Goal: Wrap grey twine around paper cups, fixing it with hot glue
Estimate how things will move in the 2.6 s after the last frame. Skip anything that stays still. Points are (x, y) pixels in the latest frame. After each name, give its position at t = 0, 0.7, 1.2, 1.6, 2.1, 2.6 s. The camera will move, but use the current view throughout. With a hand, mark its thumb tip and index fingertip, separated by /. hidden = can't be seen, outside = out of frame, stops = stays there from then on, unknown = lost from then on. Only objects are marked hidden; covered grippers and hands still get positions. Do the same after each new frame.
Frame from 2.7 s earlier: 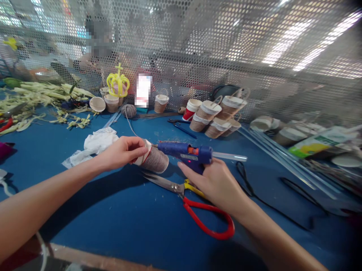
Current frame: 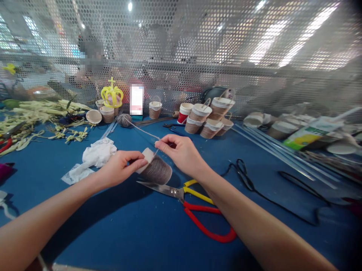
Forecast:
paper cup wrapped in grey twine: (156, 168) (157, 172) (152, 155) (151, 154) (149, 155) (147, 156)
grey twine strand: (146, 132) (144, 136) (126, 134) stops
left hand: (145, 160)/(140, 170) (146, 160)/(141, 170) (142, 152)/(142, 153) (142, 152)/(141, 152) stops
right hand: (155, 142)/(159, 150) (152, 145)/(156, 153) (150, 154)/(150, 152) (148, 156)/(150, 150) (146, 169)/(146, 145) (146, 170)/(146, 146)

